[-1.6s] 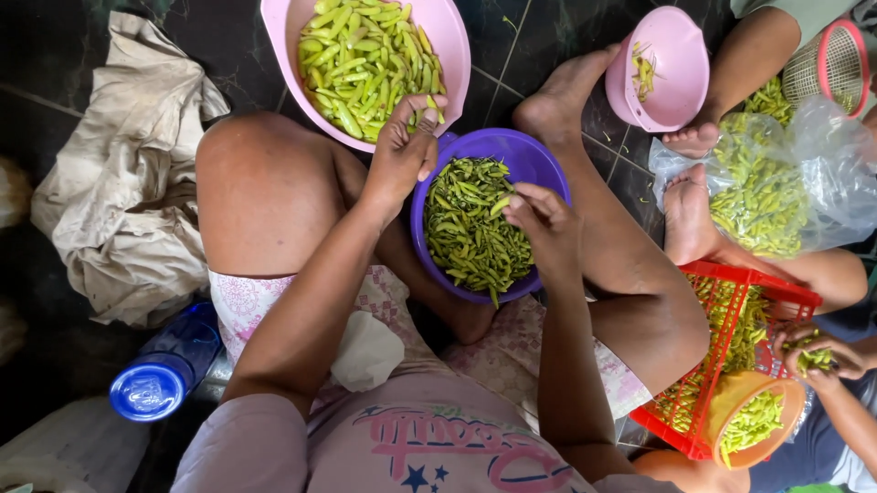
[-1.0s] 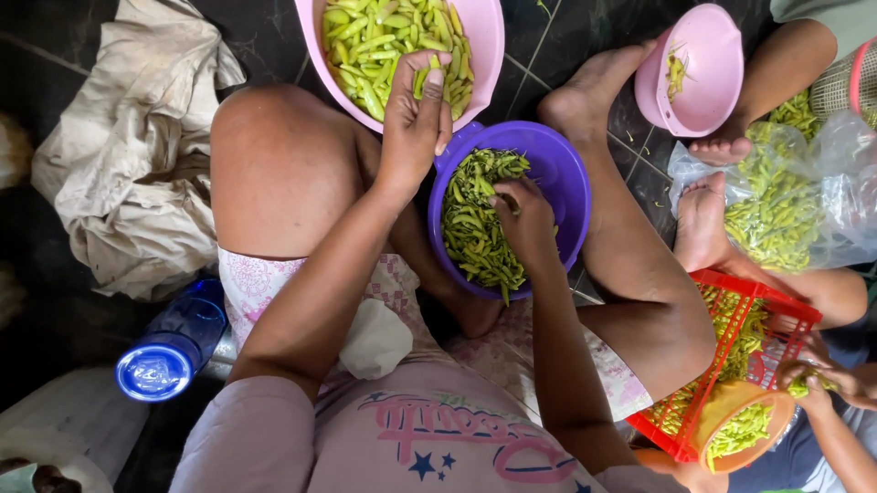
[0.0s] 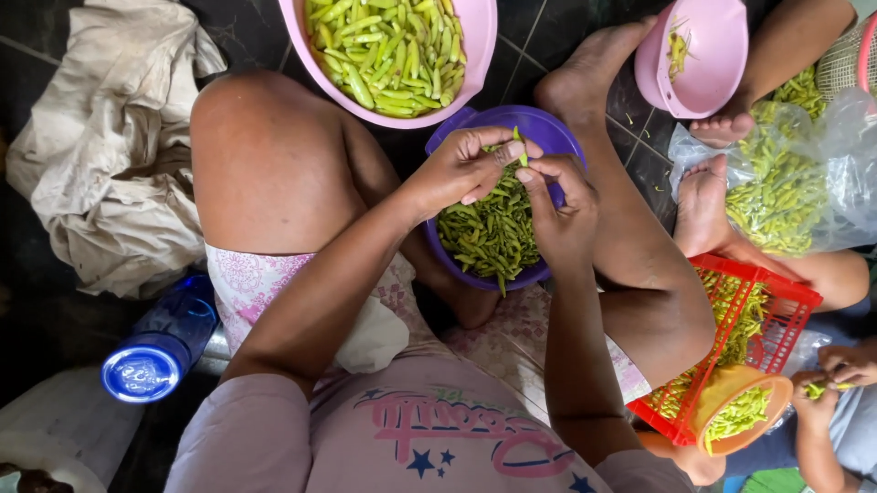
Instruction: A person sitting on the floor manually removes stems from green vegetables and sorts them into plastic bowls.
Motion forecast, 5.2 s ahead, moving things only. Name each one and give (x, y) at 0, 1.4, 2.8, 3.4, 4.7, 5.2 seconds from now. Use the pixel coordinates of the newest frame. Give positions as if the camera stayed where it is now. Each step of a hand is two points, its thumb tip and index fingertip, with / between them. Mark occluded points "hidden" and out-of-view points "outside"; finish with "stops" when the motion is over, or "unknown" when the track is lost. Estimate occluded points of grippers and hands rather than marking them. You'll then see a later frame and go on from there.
green chili pepper: (519, 147) (447, 92) hidden hidden hidden hidden
left hand: (515, 149)/(536, 146) (451, 107)/(473, 86) (500, 165)/(513, 152) (463, 105)/(465, 57) (493, 114)/(516, 131) (478, 108)/(505, 78)
right hand: (521, 168)/(525, 167) (508, 208)/(504, 196) (544, 166)/(535, 163) (504, 182)/(507, 174) (536, 183)/(530, 185) (490, 186)/(486, 179)

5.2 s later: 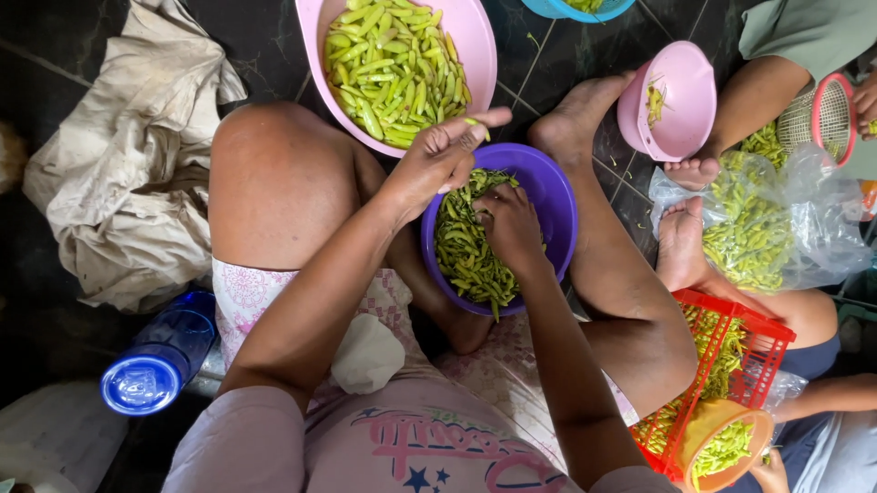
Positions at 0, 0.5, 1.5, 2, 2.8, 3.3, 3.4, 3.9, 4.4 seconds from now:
left hand: (475, 141)/(499, 116) (503, 180)/(517, 143) (514, 199)/(520, 209) (516, 192)/(525, 200) (461, 127)/(443, 86) (526, 223)/(535, 202) (527, 222)/(534, 209) (524, 212)/(523, 206) (520, 209)/(522, 212)
right hand: (482, 213)/(478, 207) (553, 199)/(555, 190) (558, 221)/(547, 225) (517, 218)/(517, 212) (522, 229)/(528, 217) (533, 222)/(544, 210) (538, 225)/(542, 219) (536, 216)/(538, 216) (546, 208)/(546, 217)

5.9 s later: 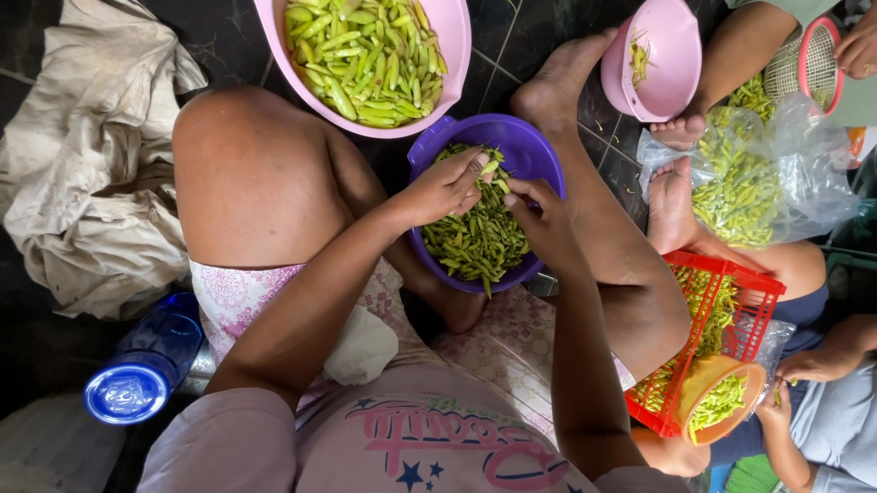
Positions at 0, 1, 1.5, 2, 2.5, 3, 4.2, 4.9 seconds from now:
green chili pepper: (489, 167) (487, 175) (490, 169) (462, 138) (433, 106) hidden hidden hidden
green chili pepper: hidden hidden hidden hidden (512, 219) (498, 194) (507, 208) (500, 194)
left hand: (483, 165)/(497, 153) (485, 170)/(492, 181) (479, 157)/(502, 167) (451, 129)/(472, 148) (415, 99)/(444, 107) (433, 101)/(429, 61) (495, 198)/(484, 220) (503, 189)/(475, 224)
right hand: (511, 209)/(515, 185) (496, 183)/(499, 171) (515, 172)/(515, 166) (487, 186)/(489, 175) (500, 208)/(496, 196) (523, 200)/(521, 190) (529, 212)/(523, 213) (511, 187)/(508, 183)

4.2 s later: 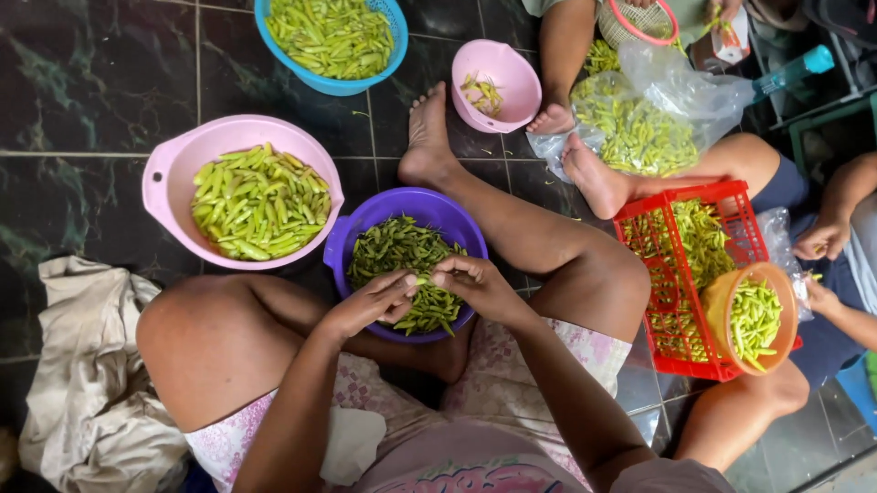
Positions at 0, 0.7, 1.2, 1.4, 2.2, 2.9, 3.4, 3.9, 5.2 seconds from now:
green chili pepper: hidden hidden hidden hidden hidden (414, 265) (399, 269) (391, 267) hidden
left hand: (409, 279)/(412, 299) (401, 271)/(400, 307) (349, 255)/(370, 239) (348, 253)/(364, 233) (352, 263)/(368, 245) (371, 268)/(386, 250) (392, 270)/(402, 263) (386, 253)/(389, 267) (373, 252)/(374, 265)
right hand: (437, 276)/(436, 278) (413, 265)/(411, 263) (403, 235)/(395, 227) (417, 251)/(411, 244) (394, 262)/(403, 254) (424, 273)/(418, 265) (409, 270)/(406, 275) (399, 273)/(393, 278) (417, 250)/(428, 244)

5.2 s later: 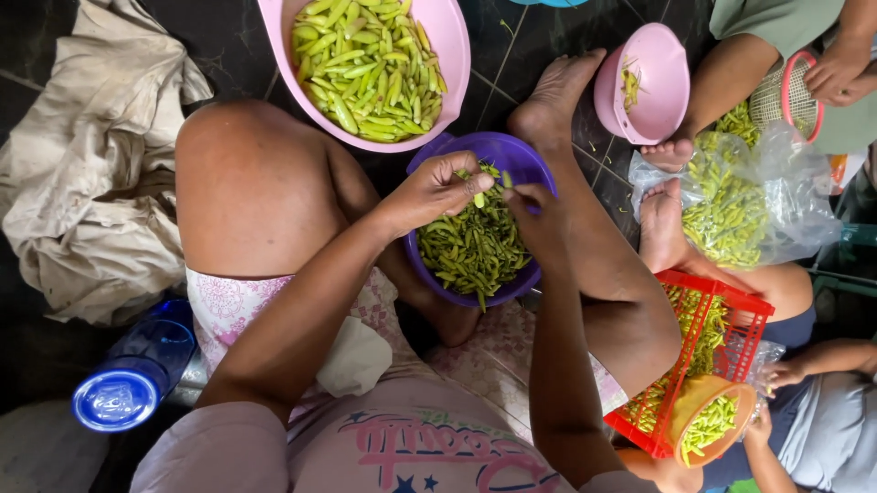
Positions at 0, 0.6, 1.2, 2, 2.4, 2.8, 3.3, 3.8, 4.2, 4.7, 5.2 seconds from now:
green chili pepper: (478, 197) (482, 210) (494, 211) (477, 160) (454, 119) (430, 97) (418, 86) hidden hidden hidden hidden
green chili pepper: hidden hidden hidden hidden hidden hidden hidden hidden hidden (509, 224) (485, 191)
left hand: (485, 179)/(477, 192) (488, 205)/(474, 208) (494, 217)/(487, 221) (470, 155)/(481, 163) (448, 122)/(468, 106) (426, 103)/(446, 84) (412, 95)/(429, 69) (401, 92)/(397, 48) (441, 127)/(426, 67) (456, 146)/(467, 114) (484, 197)/(495, 178)
right hand: (504, 192)/(512, 190) (491, 223)/(490, 218) (493, 234)/(495, 234) (472, 200)/(466, 188) (474, 209)/(468, 187) (481, 139)/(471, 115) (496, 188)/(486, 179) (502, 220)/(497, 213) (500, 170)/(500, 165) (514, 236)/(516, 222) (504, 194)/(503, 181)

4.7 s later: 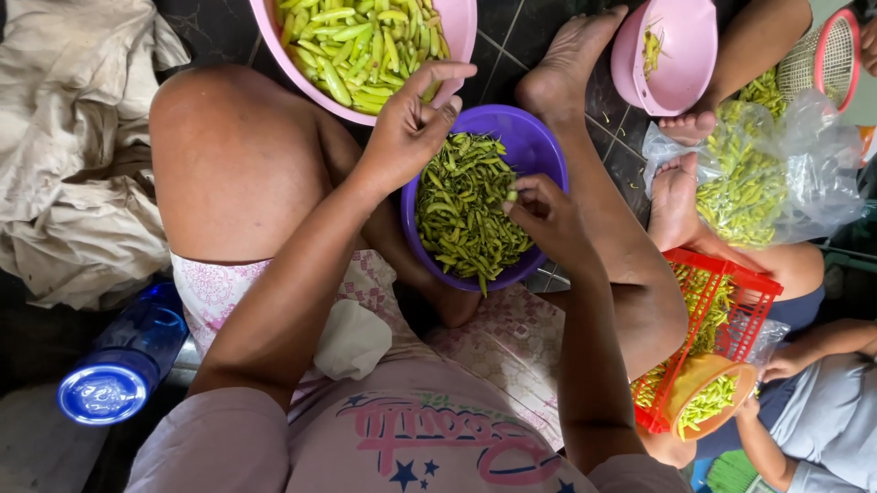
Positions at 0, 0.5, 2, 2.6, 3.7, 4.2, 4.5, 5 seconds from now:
purple plastic bowl: (485, 197) (485, 197) (485, 197) (485, 197) (485, 197) (485, 197) (498, 192) (509, 164)
green chili pepper: (511, 197) (487, 161) hidden hidden hidden hidden hidden hidden
green chili pepper: hidden hidden (485, 186) (506, 159) (440, 55) hidden hidden hidden
left hand: (457, 111)/(470, 74) (486, 168)/(499, 148) (445, 113)/(435, 38) (504, 174)/(510, 158) (438, 70)/(456, 46) (398, 60)/(417, 28) (384, 58)/(403, 24) (376, 49)/(392, 20)
right hand: (516, 210)/(519, 195) (507, 164)/(507, 150) (487, 208)/(488, 192) (503, 182)/(495, 186) (495, 225)/(510, 199) (485, 188)/(487, 176) (398, 231)/(392, 202) (412, 186)/(397, 157)

